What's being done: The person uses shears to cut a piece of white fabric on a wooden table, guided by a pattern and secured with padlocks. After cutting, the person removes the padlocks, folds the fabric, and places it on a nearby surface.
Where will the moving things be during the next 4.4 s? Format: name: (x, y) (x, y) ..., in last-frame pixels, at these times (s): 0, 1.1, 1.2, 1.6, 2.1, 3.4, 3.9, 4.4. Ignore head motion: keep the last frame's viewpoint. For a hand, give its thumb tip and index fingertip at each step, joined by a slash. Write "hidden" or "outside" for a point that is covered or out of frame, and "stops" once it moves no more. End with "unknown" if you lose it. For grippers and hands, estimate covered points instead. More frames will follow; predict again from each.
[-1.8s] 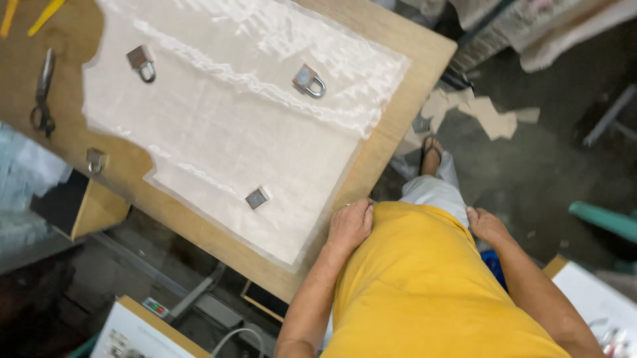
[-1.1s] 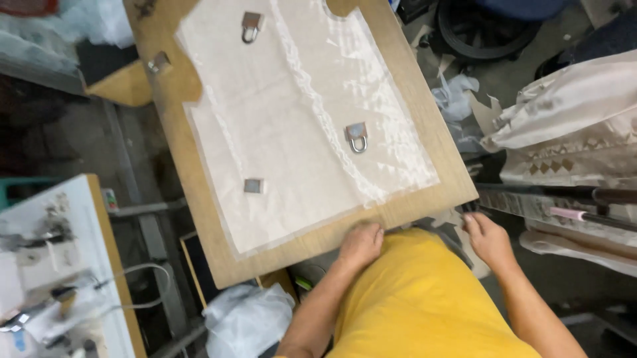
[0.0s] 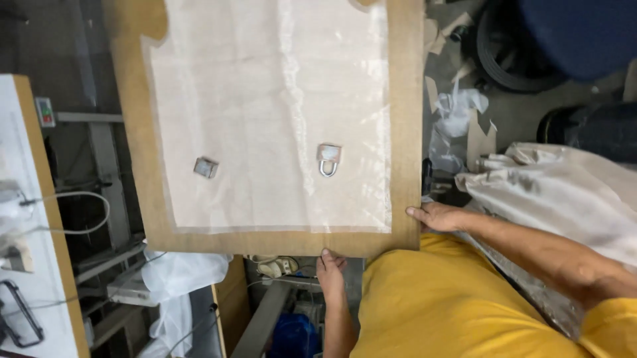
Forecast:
silver padlock with shiny shackle: (328, 159) (328, 159) (328, 159) (328, 159) (328, 159) outside outside hidden
left hand: (322, 251)/(327, 248) (316, 248)/(323, 248) (321, 249)/(325, 250) (324, 246)/(329, 251) (347, 190)/(335, 186) (353, 157)/(349, 164) (357, 154)/(351, 166) (351, 154)/(346, 158)
right hand: (407, 210)/(410, 216) (401, 204)/(415, 200) (410, 180)/(420, 179) (435, 117)/(446, 127) (361, 127)/(347, 122) outside outside outside

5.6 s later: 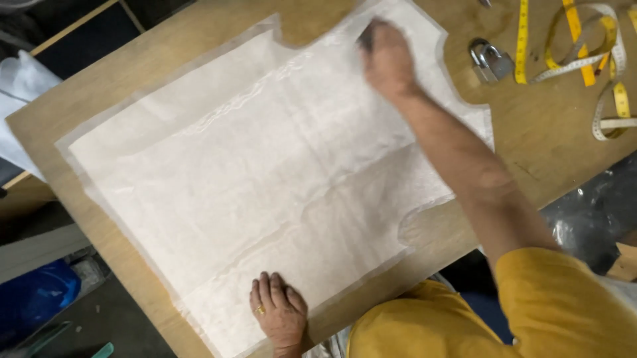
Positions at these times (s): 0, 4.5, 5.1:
sheer white fabric panel with cream backing: (279, 174) (396, 238) (374, 198)
left hand: (286, 287)/(274, 274) outside (226, 294)/(223, 285)
right hand: (362, 46)/(374, 20) (539, 164)/(536, 163) (466, 101)/(471, 101)

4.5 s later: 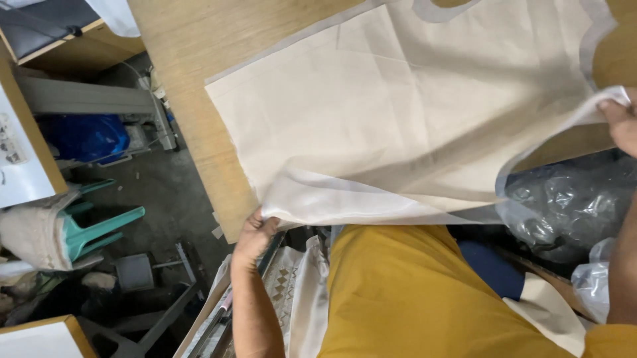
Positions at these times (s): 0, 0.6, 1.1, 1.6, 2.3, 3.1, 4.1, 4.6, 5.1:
sheer white fabric panel with cream backing: (418, 129) (410, 84) (405, 82) (393, 77) (386, 94) (401, 86) (353, 116) (283, 145) (318, 112)
left hand: (279, 223)/(283, 205) (250, 132)/(249, 127) (254, 115)/(242, 112) (257, 137)/(225, 143) (381, 145)/(376, 149) (268, 159)/(261, 168) (262, 192)/(256, 188) (242, 203)/(239, 194) (237, 198)/(239, 187)
right hand: (598, 90)/(595, 91) outside/(549, 4) (544, 4)/outside (538, 30)/(563, 22) (403, 120)/(408, 99) (398, 126)/(400, 101) unknown

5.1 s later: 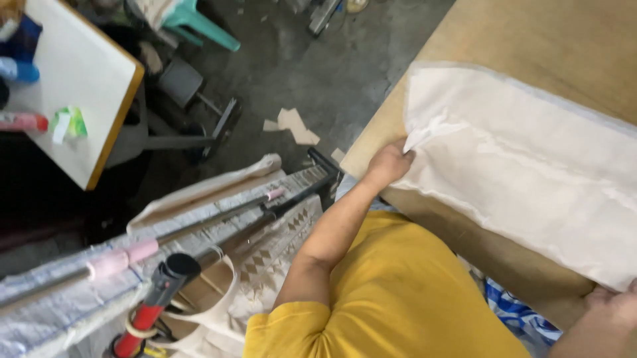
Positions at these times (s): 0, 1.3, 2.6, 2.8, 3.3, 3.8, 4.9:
sheer white fabric panel with cream backing: (542, 164) (467, 114) outside outside outside outside outside
left hand: (413, 151)/(413, 142) (319, 63)/(318, 69) (105, 17)/(113, 30) outside/(91, 8) outside outside (203, 14)/(209, 20)
right hand: outside (528, 196)/(538, 201) outside outside outside outside (233, 15)/(250, 28)

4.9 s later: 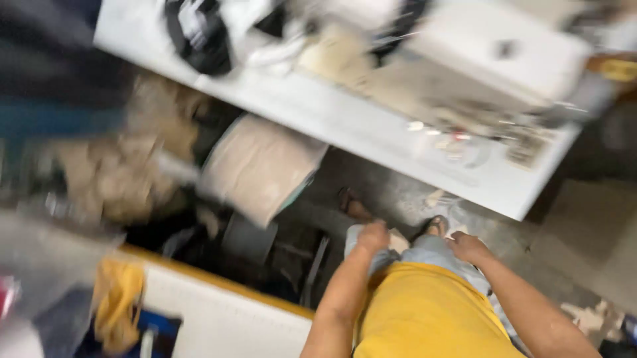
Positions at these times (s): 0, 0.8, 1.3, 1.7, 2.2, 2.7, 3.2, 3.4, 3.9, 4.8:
left hand: (384, 232)/(379, 229) (460, 252)/(444, 237) outside/(619, 246) outside outside outside outside outside outside outside
right hand: (443, 237)/(450, 235) (561, 342)/(549, 343) (574, 338)/(554, 334) outside outside outside outside outside outside outside

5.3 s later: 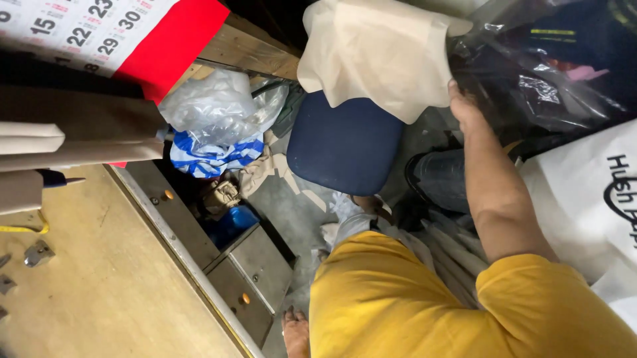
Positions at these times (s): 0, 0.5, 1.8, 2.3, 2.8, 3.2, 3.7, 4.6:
beige fabric piece: (376, 55) (385, 57) (218, 239) (194, 337) (220, 329) (206, 326) (192, 338) (176, 337)
left hand: (302, 312)/(296, 306) (296, 272)/(291, 263) outside/(199, 351) outside outside outside outside outside
right hand: (452, 78)/(454, 90) (462, 74)/(465, 76) (152, 338)/(156, 332) outside (186, 326)/(169, 318) (157, 333)/(133, 334) outside (64, 307)/(36, 301)

